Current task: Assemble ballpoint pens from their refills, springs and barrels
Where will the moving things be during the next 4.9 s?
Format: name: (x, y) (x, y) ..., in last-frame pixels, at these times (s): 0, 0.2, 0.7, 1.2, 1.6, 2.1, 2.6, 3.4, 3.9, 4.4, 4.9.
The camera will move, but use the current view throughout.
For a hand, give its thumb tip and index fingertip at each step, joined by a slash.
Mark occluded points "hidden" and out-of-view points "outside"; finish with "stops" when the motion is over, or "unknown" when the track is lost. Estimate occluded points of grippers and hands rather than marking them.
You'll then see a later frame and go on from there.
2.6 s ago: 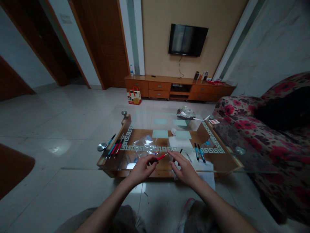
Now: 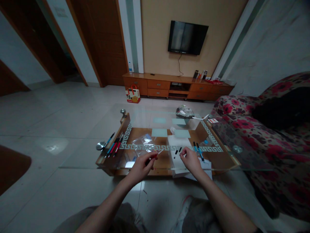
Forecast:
red pen barrel: (153, 157) (153, 157) (153, 157) (153, 157) (153, 161) (153, 157) (152, 154) (155, 160) (161, 165) (161, 167) (160, 167)
thin white pen refill: (160, 152) (160, 152) (160, 152) (161, 152) (164, 157) (165, 158) (170, 153) (167, 151) (168, 154) stops
left hand: (155, 160)/(159, 154) (155, 160)/(159, 154) (155, 160)/(159, 154) (155, 160)/(159, 154) (155, 163)/(162, 158) (152, 162)/(160, 156) (151, 158)/(156, 152) (156, 164)/(159, 158) (159, 167)/(161, 157) (156, 167)/(161, 159) (156, 168)/(161, 161)
right hand: (183, 155)/(183, 155) (182, 155)/(182, 157) (183, 156)/(181, 158) (183, 156)/(183, 158) (174, 159)/(172, 156) (174, 160)/(173, 161) (173, 161)/(173, 163) (169, 160)/(167, 162) (167, 162)/(162, 164) (166, 166)/(162, 165) (165, 167)/(161, 165)

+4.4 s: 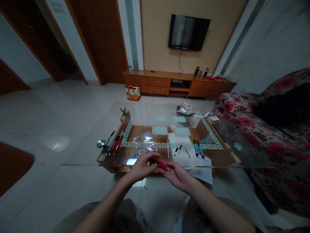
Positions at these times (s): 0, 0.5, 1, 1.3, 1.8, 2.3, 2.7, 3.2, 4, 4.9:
red pen barrel: (161, 164) (160, 165) (158, 157) (154, 152) (158, 151) (159, 151) (159, 151) stops
left hand: (156, 165)/(161, 157) (156, 165)/(161, 159) (155, 157)/(156, 152) (152, 152)/(153, 150) (155, 157)/(161, 151) (152, 162)/(162, 154) (156, 161)/(162, 157) (158, 162)/(163, 161) (156, 166)/(155, 149) (155, 167)/(153, 150)
right hand: (166, 164)/(162, 162) (165, 165)/(161, 163) (165, 167)/(164, 162) (172, 154)/(172, 152) (186, 148)/(187, 150) (184, 151)/(184, 152) (186, 150)/(186, 149) (186, 151)/(186, 151) (187, 152)/(185, 150) (185, 154)/(183, 155)

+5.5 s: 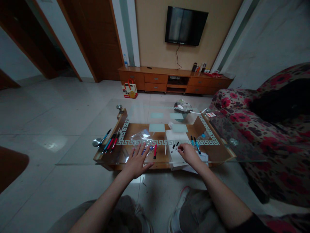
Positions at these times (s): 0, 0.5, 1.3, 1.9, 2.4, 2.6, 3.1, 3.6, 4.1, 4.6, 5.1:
red pen barrel: (155, 151) (155, 151) (155, 151) (155, 151) (155, 151) (155, 151) (155, 151) (155, 150) (156, 154) (158, 153) (160, 158)
small white pen clicker piece: hidden hidden (164, 159) (161, 159) (161, 158) (161, 158) (161, 157) (163, 155) (167, 151) (166, 151) hidden
left hand: (152, 163)/(150, 147) (152, 163)/(150, 147) (163, 163)/(162, 160) (161, 160)/(161, 160) (160, 159)/(161, 160) (161, 160)/(161, 160) (160, 160)/(162, 159) (155, 161)/(158, 156) (153, 157)/(157, 153) (155, 156)/(160, 152) (159, 161)/(163, 157)
right hand: (179, 150)/(178, 150) (179, 149)/(178, 151) (167, 159)/(165, 160) (164, 160)/(162, 160) (164, 158)/(163, 155) (164, 158)/(163, 156) (163, 159)/(162, 157) (166, 155)/(164, 155) (170, 152)/(168, 151) (170, 152)/(167, 151) (169, 155)/(162, 150)

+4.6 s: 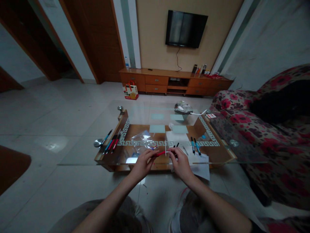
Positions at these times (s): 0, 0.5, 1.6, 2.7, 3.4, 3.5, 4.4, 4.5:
left hand: (155, 157)/(161, 152) (160, 162)/(163, 158) (158, 156)/(157, 153) stops
right hand: (171, 153)/(167, 152) (170, 156)/(163, 151) (181, 150)/(178, 148) (169, 164)/(163, 156) (169, 165)/(165, 164) (168, 164)/(166, 165) (171, 153)/(168, 152) (172, 151)/(169, 151)

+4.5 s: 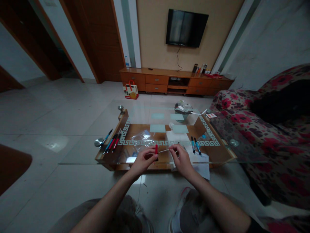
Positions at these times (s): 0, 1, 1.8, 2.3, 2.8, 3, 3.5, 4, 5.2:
red pen barrel: (156, 151) (158, 152) (159, 156) (157, 155) (158, 156) (158, 156) (156, 158) (157, 162) (151, 157)
thin white pen refill: (165, 151) (168, 145) (168, 150) (167, 152) (166, 154) (165, 154) (165, 156) (162, 161) (158, 154)
left hand: (158, 156)/(158, 155) (159, 157)/(158, 156) (160, 158)/(162, 158) (158, 156)/(159, 156) (157, 156)/(158, 160) (157, 155)/(158, 161) (159, 158)/(158, 161) (159, 164)/(160, 164) (156, 156)/(156, 160)
right hand: (172, 151)/(170, 150) (180, 142)/(178, 143) (173, 148)/(173, 145) (171, 151)/(172, 148) (170, 153)/(171, 150) (170, 154)/(171, 151) (168, 155)/(170, 153) (166, 158)/(165, 156) (180, 147)/(178, 141)

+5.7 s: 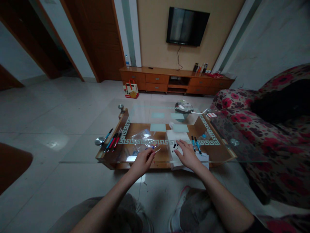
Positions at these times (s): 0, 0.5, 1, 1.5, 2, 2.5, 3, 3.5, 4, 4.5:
thin white pen refill: (157, 151) (159, 152) (161, 153) (160, 153) (159, 158) (159, 153) (159, 153) (159, 153) (161, 154) (162, 155)
black pen tip section: (178, 144) (178, 144) (167, 149) (166, 151) (163, 157) (174, 142) hidden hidden hidden hidden
small metal spring: hidden hidden hidden hidden hidden hidden hidden (182, 147) (168, 151) (165, 153)
right hand: (177, 150)/(177, 141) (181, 144)/(177, 142) (172, 149)/(171, 147) (171, 151)/(170, 149) (168, 156)/(166, 153) (179, 143)/(178, 143) (184, 143)/(182, 141) (179, 148)/(178, 148) (170, 152)/(170, 151) (168, 154)/(167, 153)

